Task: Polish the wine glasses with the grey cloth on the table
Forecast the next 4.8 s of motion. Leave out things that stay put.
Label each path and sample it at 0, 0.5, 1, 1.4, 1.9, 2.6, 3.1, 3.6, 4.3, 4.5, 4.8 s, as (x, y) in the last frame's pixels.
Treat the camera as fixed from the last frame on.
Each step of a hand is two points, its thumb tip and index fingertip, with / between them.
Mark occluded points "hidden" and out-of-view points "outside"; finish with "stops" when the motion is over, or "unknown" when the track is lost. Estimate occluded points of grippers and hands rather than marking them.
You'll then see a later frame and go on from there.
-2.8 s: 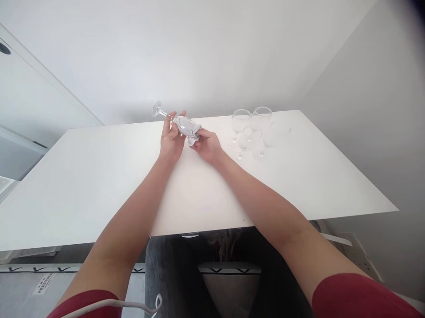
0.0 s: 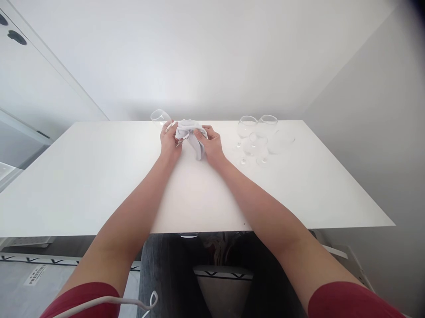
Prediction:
clear wine glass: (167, 125) (178, 123) (194, 130) (200, 133) (203, 132) (206, 130) (206, 134) (205, 125) (193, 131) (189, 129) (186, 127)
grey cloth: (192, 136) (205, 141) (205, 138) (206, 133) (203, 137) (201, 142) (205, 137) (194, 138) (196, 154) (186, 152) (198, 150)
left hand: (180, 122)/(174, 121) (177, 116)/(183, 121) (194, 124)/(199, 127) (202, 130)/(200, 140) (203, 132)/(199, 137) (206, 137)/(198, 144) (203, 139)/(202, 142) (199, 132)/(197, 134) (191, 123)/(202, 125) (193, 125)/(197, 124) (182, 120)/(192, 123)
right hand: (195, 130)/(198, 135) (209, 126)/(209, 133) (212, 121)/(207, 128) (207, 121)/(209, 122) unknown

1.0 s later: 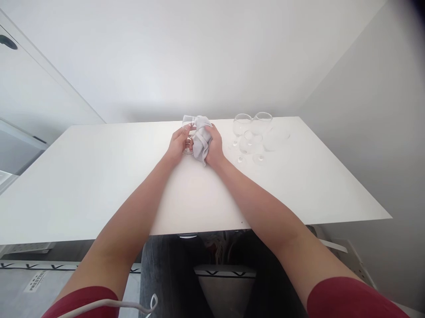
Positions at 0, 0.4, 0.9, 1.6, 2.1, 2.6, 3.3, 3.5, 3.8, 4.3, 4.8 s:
clear wine glass: (189, 131) (196, 133) (199, 132) (202, 130) (202, 134) (201, 125) (188, 132) (185, 130) (182, 128) (168, 124) (168, 124)
grey cloth: (201, 138) (201, 133) (199, 137) (196, 142) (200, 137) (190, 139) (193, 155) (183, 153) (194, 151) (196, 143) (208, 134)
left hand: (190, 124)/(195, 127) (197, 130)/(196, 140) (198, 132)/(195, 137) (202, 137)/(194, 144) (199, 139)/(198, 142) (195, 132)/(193, 135) (186, 123)/(198, 125) (188, 125)/(192, 124) (176, 121)/(187, 124) (172, 121)/(172, 112) (174, 123)/(169, 110)

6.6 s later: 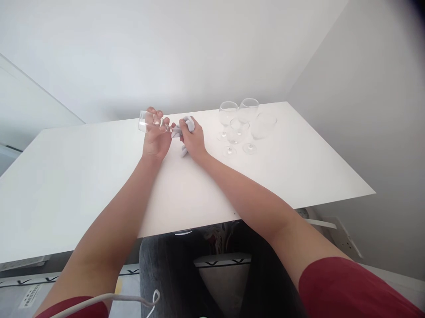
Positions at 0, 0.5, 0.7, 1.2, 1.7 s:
clear wine glass: (155, 124) (152, 122) (160, 122) (171, 128) (217, 154)
grey cloth: (185, 131) (173, 138) (170, 144) (174, 149) (218, 182)
left hand: (164, 123)/(158, 114) (150, 112)/(153, 108) (164, 116)/(162, 108) (158, 113)/(168, 109) (156, 113)/(173, 120)
right hand: (179, 116)/(181, 127) (172, 138)/(165, 134) (171, 148)/(164, 144) (174, 153)/(172, 149) (220, 184)/(209, 173)

